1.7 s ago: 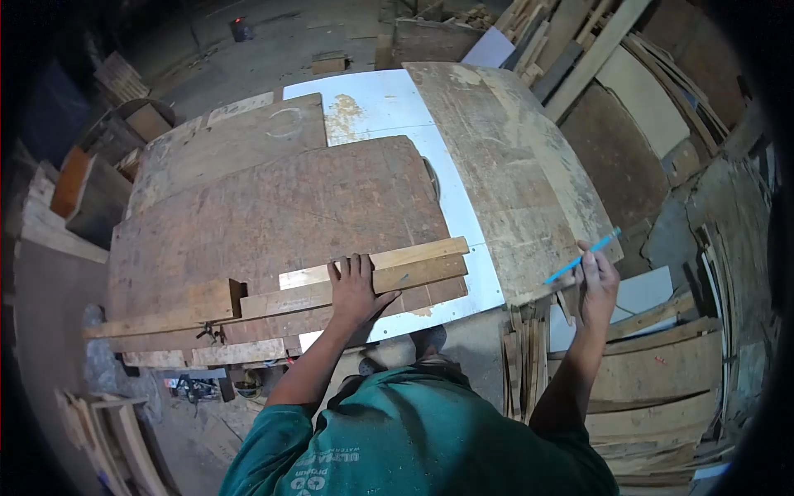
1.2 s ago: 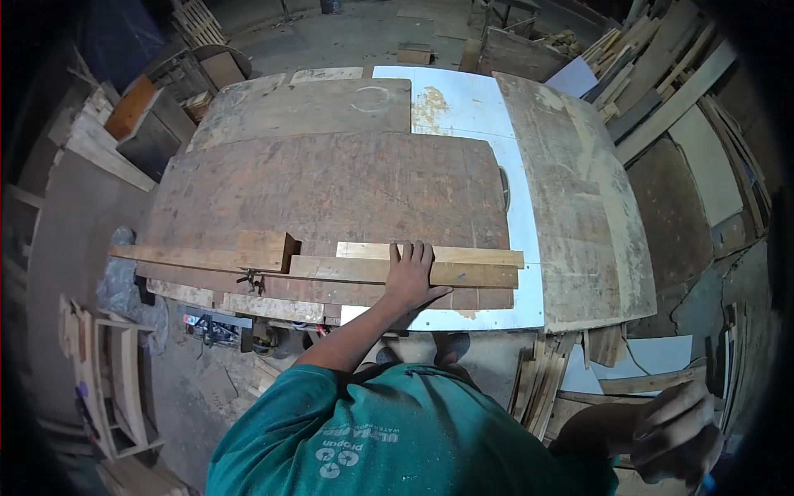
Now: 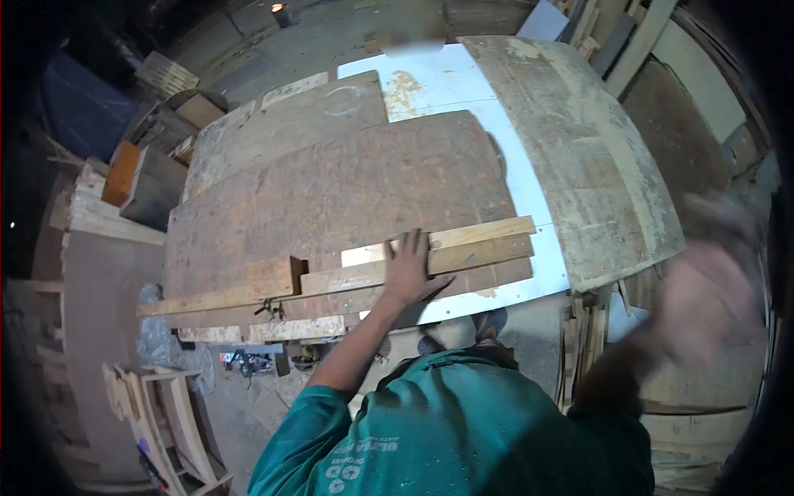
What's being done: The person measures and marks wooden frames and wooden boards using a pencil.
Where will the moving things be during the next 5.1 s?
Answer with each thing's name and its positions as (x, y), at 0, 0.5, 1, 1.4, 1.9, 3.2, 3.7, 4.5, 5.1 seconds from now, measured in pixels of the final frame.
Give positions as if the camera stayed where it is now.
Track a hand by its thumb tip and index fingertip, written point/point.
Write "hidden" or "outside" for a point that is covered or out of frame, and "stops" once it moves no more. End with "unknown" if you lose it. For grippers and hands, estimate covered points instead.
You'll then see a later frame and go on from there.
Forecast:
pale wooden strip: (439, 238) (444, 240) (448, 245) (453, 242) (452, 241) (446, 236) (442, 236) (428, 244) (425, 290)
plywood sled with wooden fence: (350, 208) (357, 210) (361, 198) (365, 195) (367, 192) (364, 190) (361, 187) (331, 191) (340, 210)
left hand: (449, 277)/(421, 234) (419, 282)/(394, 239) (418, 286)/(395, 245) unknown
right hand: (717, 280)/(709, 240) (442, 246)/(451, 234) (439, 251)/(448, 237) (438, 249)/(448, 235) (439, 250)/(448, 235) (434, 245)/(443, 230) (433, 242)/(443, 228) (433, 248)/(441, 232) (443, 284)/(446, 265)

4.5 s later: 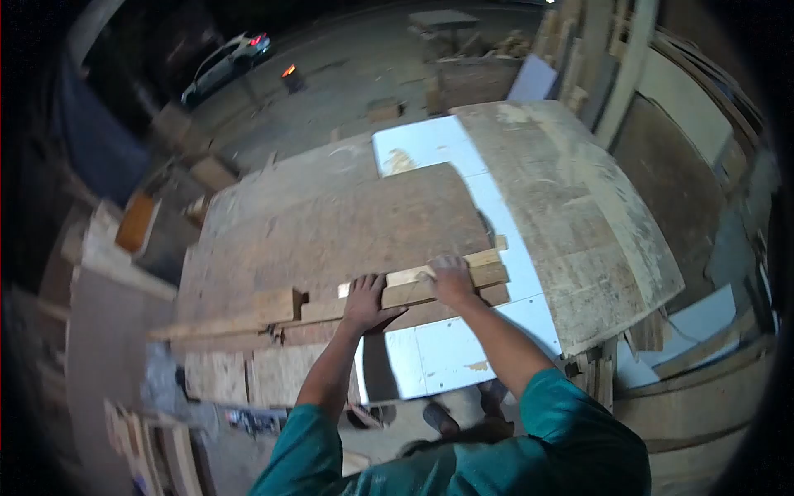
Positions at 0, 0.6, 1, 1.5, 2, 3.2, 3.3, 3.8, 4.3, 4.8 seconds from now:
pale wooden strip: (419, 273) (416, 306) (438, 235) (432, 303) (438, 307) (448, 306) (447, 305) (439, 276) stops
plywood sled with wooden fence: (335, 246) (341, 278) (341, 278) (341, 278) (341, 278) (399, 262) (399, 262) (383, 239) (389, 239) (393, 240)
left hand: (405, 312)/(384, 276) (397, 340)/(367, 304) (411, 283)/(391, 261) (404, 317)/(399, 299) (385, 314)/(374, 312) (408, 351)/(385, 309) (408, 350)/(386, 308) (403, 317)/(380, 279) stops
right hand: (424, 277)/(431, 265) (433, 304)/(436, 289) (420, 272)/(426, 269) (440, 301)/(443, 294) (444, 303)/(449, 299) (444, 307)/(452, 298) (441, 308)/(450, 298) (431, 280)/(441, 271) stops

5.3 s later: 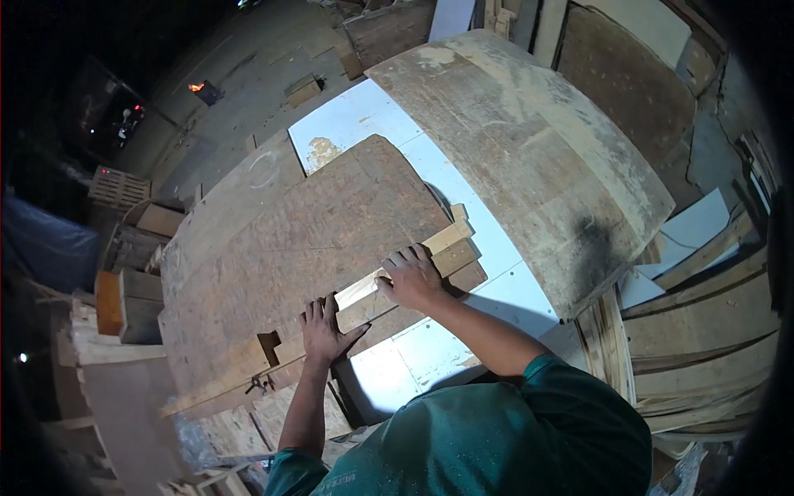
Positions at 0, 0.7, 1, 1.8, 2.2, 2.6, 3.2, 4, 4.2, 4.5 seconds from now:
pale wooden strip: (387, 274) (381, 271) (375, 270) (394, 304) (397, 304) (397, 302) (397, 300) (392, 305) (391, 302) (377, 283)
plywood sled with wooden fence: (314, 257) (305, 263) (300, 264) (312, 288) (307, 287) (307, 287) (307, 287) (307, 287) (301, 284) (291, 269)
left hand: (365, 328)/(330, 295) (362, 325)/(325, 293) (361, 323)/(323, 290) (378, 353)/(338, 321) (382, 358)/(341, 327) (381, 358)/(340, 325) (380, 357)/(338, 324) (378, 356)/(338, 324) (375, 354)/(335, 321) (364, 336)/(326, 302)
right hand: (381, 282)/(389, 267) (376, 277)/(385, 264) (375, 274)/(382, 260) (397, 305)/(402, 292) (469, 258)/(477, 253) (466, 256)/(474, 253) (466, 255)/(473, 250) (418, 288)/(425, 270) (396, 301)/(406, 288) (384, 282)/(395, 270)

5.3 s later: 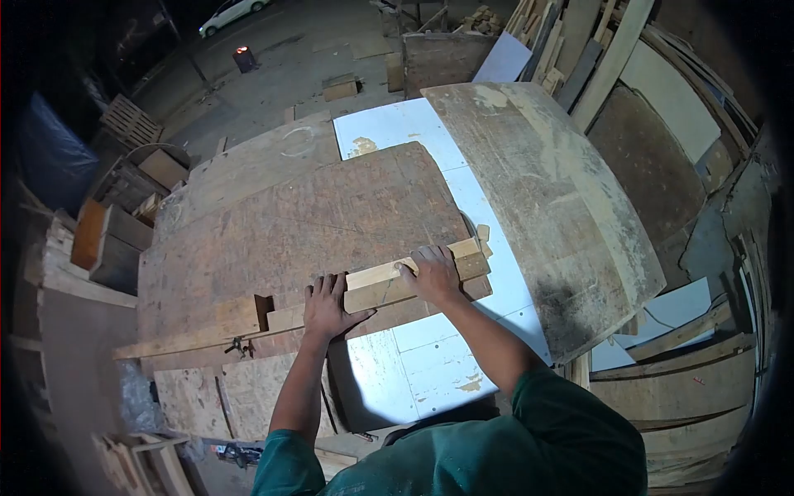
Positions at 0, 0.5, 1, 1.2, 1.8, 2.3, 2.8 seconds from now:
pale wooden strip: (396, 269) (409, 304) (417, 330) (417, 329) (404, 341) stops
plywood sled with wooden fence: (313, 241) (325, 272) (305, 275) stops
wooden stop block with clamp: (239, 315) (239, 315) (239, 315) (239, 315) (239, 315) (264, 355) (302, 349)
left hand: (372, 314)/(342, 272) (386, 352)/(352, 313) (395, 379)/(360, 340) (393, 379)/(360, 340) (385, 381)/(352, 343) (250, 354)/(233, 353) (285, 352)/(265, 350)
right hand: (403, 267)/(414, 258) (418, 305)/(426, 295) (492, 300)/(496, 295) (492, 299)/(496, 295) (410, 342)/(415, 324) stops

